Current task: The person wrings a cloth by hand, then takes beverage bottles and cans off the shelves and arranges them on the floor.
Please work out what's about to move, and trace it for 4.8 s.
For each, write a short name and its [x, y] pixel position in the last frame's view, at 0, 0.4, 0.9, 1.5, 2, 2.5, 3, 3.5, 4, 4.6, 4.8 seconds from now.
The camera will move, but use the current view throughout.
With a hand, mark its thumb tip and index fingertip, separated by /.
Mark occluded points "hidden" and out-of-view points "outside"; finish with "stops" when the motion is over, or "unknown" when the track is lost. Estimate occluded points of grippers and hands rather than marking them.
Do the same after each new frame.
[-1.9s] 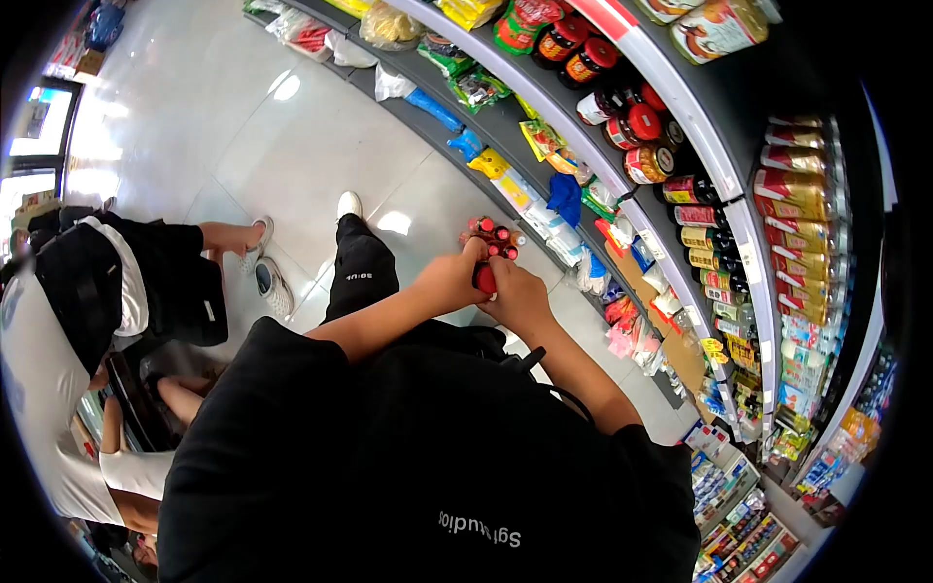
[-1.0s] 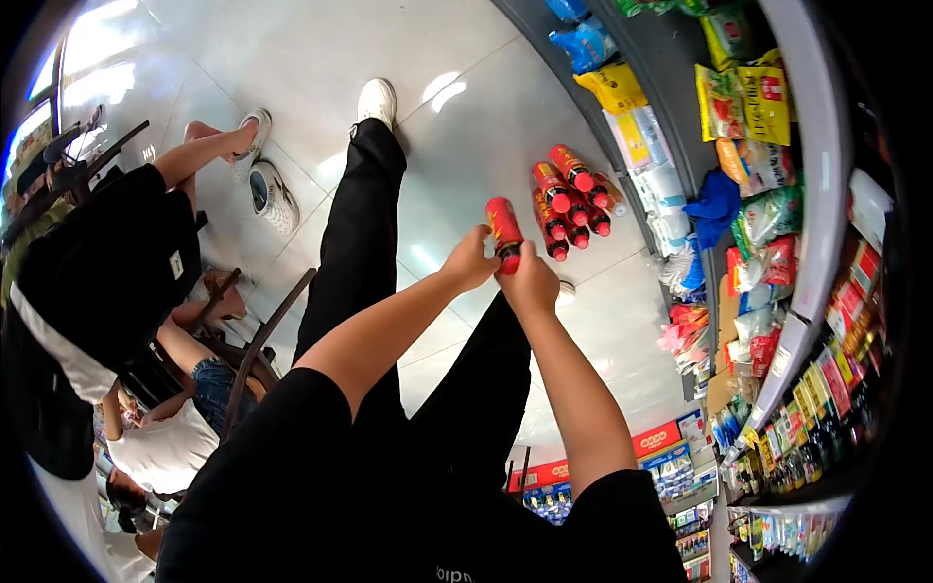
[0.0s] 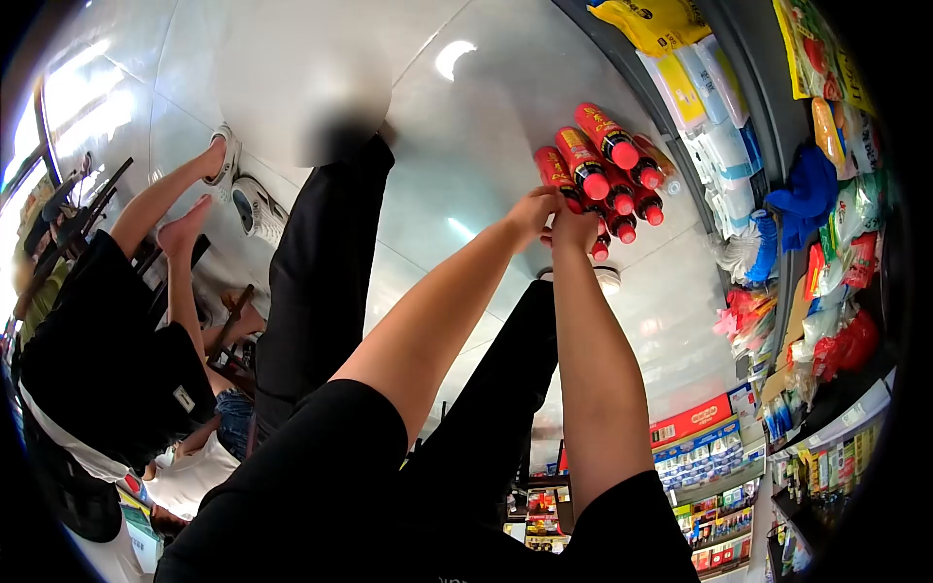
left hand: [559, 202]/[561, 188] [572, 231]/[579, 224] [602, 361]/[594, 347] outside outside/[326, 541] outside outside outside [252, 545]/[239, 514] [196, 575]/[192, 546] [197, 579]/[193, 553]
right hand: [557, 197]/[568, 212] [562, 231]/[570, 232] [579, 334]/[593, 336] [713, 510]/[715, 500] [517, 537]/[517, 521] outside [519, 573]/[508, 558] [543, 536]/[534, 522] [525, 533]/[517, 519] [534, 532]/[522, 520] [534, 531]/[521, 519]

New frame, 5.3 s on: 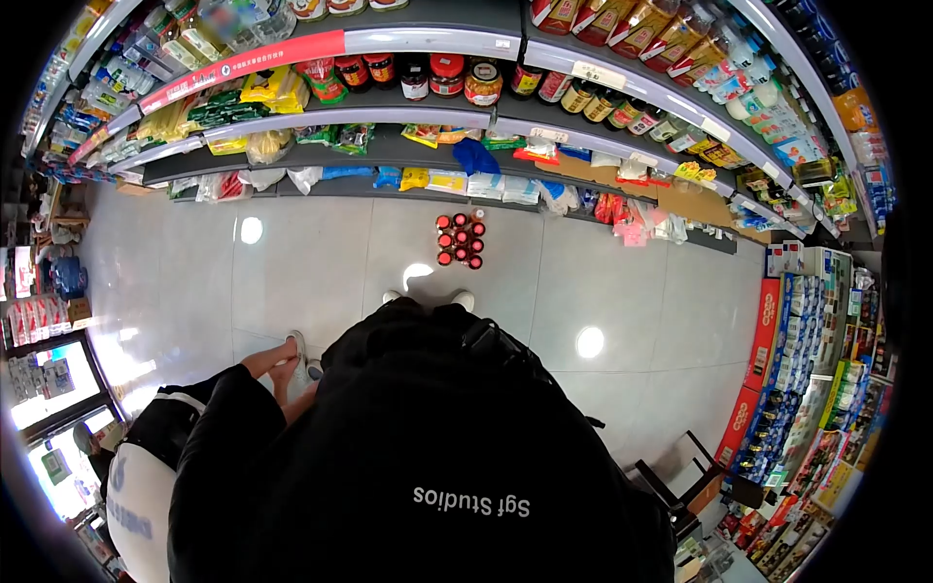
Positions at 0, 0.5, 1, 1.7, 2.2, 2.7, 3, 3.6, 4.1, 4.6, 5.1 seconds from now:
left hand: [297, 349]/[300, 362] [347, 336]/[347, 345] [350, 327]/[343, 345] [321, 314]/[323, 323] [334, 330]/[325, 336] [315, 316]/[314, 318] [311, 316]/[310, 315] [343, 313]/[338, 312] [344, 298]/[345, 301] outside outside
right hand: [537, 370]/[536, 385] [539, 361]/[537, 377] [558, 363]/[563, 375] [540, 332]/[545, 342] [502, 320]/[509, 328] [491, 341]/[501, 347] [489, 314]/[498, 320] [528, 319]/[526, 313] [515, 277]/[521, 280] outside outside

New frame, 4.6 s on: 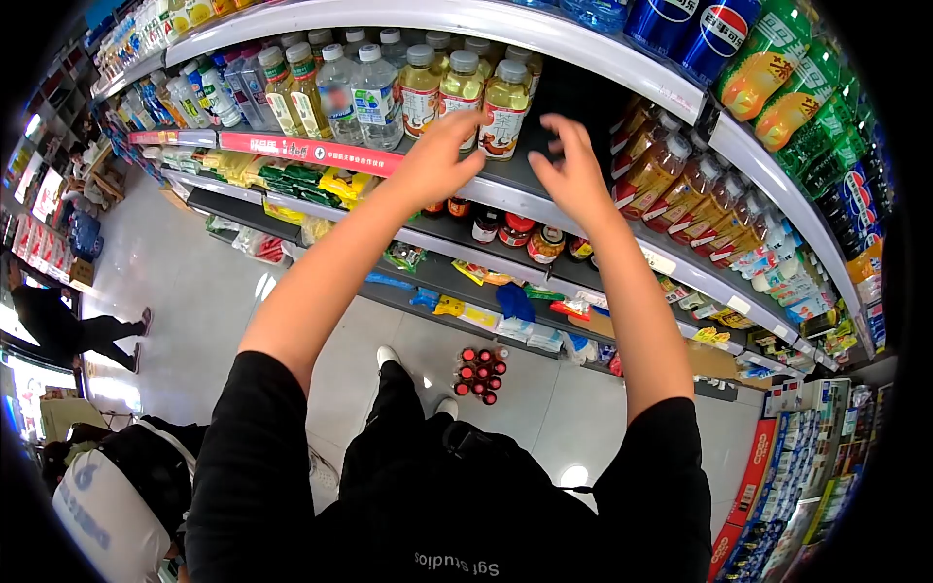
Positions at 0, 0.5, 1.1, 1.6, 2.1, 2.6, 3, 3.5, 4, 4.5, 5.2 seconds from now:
pale yellow pear drink bottle with white label: [503, 114] [499, 140] [506, 134] [509, 138] [485, 246] [439, 380] [438, 384] [446, 357] [447, 348] stops
left hand: [482, 157]/[486, 121] [537, 97]/[529, 54] [529, 86]/[511, 60] [519, 104]/[516, 99] [483, 279]/[483, 242] [418, 380]/[425, 378] [419, 383]/[427, 383] [433, 353]/[438, 353] [437, 347]/[441, 347] [430, 355]/[438, 358] [389, 381]/[397, 382]
right hand: [535, 160]/[546, 123] [492, 108]/[501, 60] [497, 90]/[508, 67] [504, 123]/[514, 102] [471, 271]/[495, 242] [426, 382]/[431, 369] [428, 386]/[431, 372] [437, 358]/[442, 350] [443, 348]/[445, 341] [430, 365]/[437, 366] [491, 387]/[497, 382]

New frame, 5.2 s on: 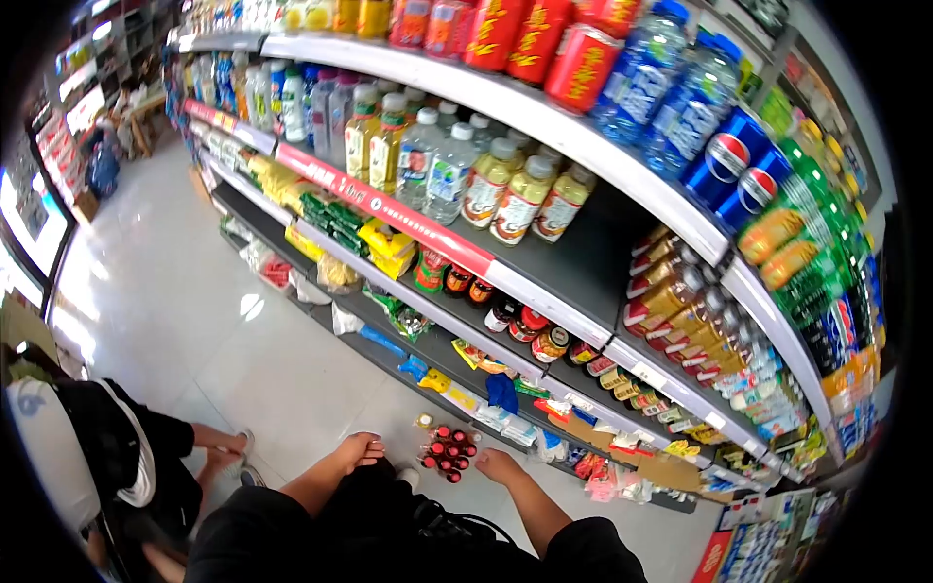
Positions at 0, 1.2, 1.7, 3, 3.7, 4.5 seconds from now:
pale yellow pear drink bottle with white label: [561, 204] [560, 207] [559, 218] [511, 360] [475, 401] [469, 404]
left hand: [376, 437]/[382, 440] [556, 225]/[564, 231] [551, 205]/[571, 227] [493, 394]/[491, 391] [463, 418]/[447, 396] [458, 440]/[439, 397]
right hand: [473, 464]/[479, 461] [581, 190]/[595, 167] [561, 196]/[579, 174] [550, 352]/[558, 352] [538, 383]/[529, 381] [532, 380]/[522, 379]

